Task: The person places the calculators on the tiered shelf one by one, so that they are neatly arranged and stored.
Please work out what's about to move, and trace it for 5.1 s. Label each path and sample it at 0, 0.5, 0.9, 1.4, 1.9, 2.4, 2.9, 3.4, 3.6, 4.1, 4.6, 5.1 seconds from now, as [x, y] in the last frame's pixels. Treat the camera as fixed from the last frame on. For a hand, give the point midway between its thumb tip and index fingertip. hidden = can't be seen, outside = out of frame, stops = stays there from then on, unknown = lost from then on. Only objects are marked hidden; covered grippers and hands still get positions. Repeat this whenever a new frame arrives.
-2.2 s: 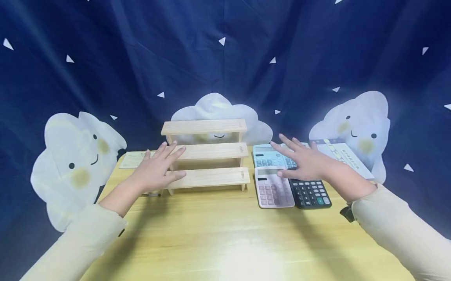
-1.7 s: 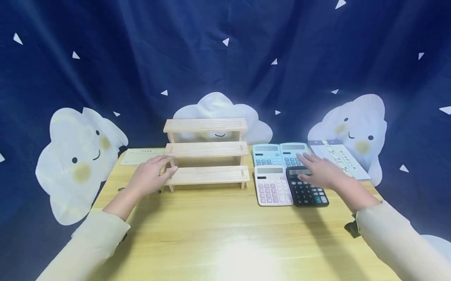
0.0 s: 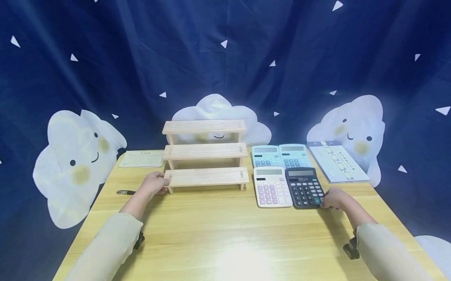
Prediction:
black calculator: [307, 186] [307, 185] [308, 183] [308, 166] [284, 140] [250, 123] [234, 117] [230, 119] stops

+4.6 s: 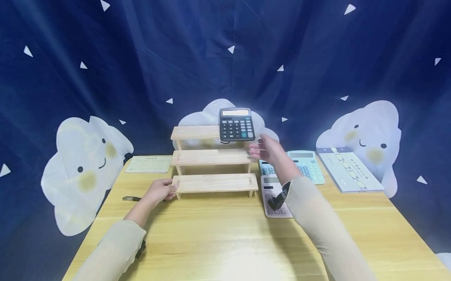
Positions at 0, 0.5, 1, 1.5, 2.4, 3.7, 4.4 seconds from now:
right hand: [258, 138] [283, 156] [301, 180] [301, 200] [296, 214] [290, 209] [292, 202]

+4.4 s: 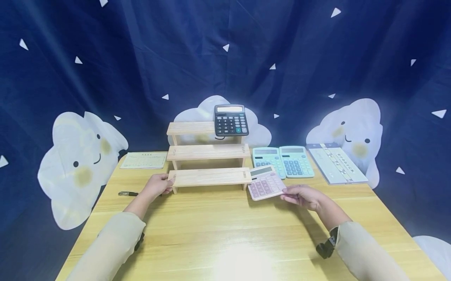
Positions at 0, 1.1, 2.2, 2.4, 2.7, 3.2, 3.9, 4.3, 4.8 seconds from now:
white and pink calculator: [266, 183] [278, 141] [214, 120] [206, 125] [198, 128] [193, 128] [195, 125] [195, 122] [195, 121]
right hand: [284, 193] [296, 156] [230, 133] [222, 137] [212, 139] [205, 141] [206, 139] [206, 135] [206, 133]

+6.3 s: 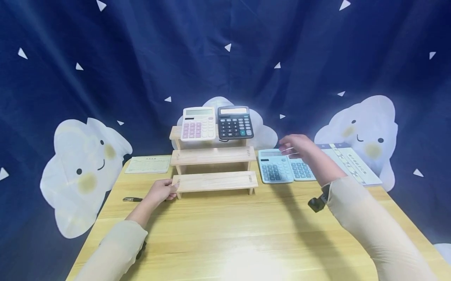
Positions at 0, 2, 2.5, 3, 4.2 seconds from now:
light blue calculator: [302, 166] [302, 166] [304, 163] [305, 161] [294, 152]

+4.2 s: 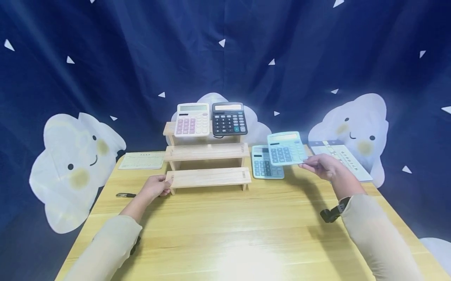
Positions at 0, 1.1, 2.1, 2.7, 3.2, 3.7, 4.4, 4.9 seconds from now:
light blue calculator: [287, 148] [253, 156] [226, 150] stops
right hand: [306, 163] [274, 167] [241, 159] [236, 159] [235, 161] [236, 159] [255, 154] [281, 156]

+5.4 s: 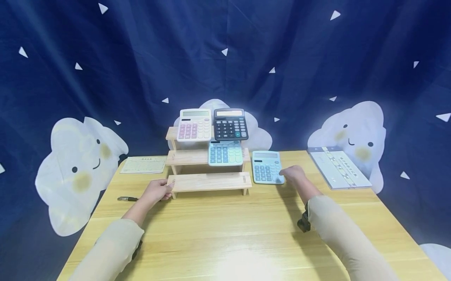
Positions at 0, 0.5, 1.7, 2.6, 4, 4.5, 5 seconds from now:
light blue calculator: [268, 167] [268, 167] [267, 166] [268, 165] [271, 156] [251, 161] [222, 162]
right hand: [282, 176] [278, 181] [277, 182] [279, 178] [288, 168] [270, 171] [244, 171]

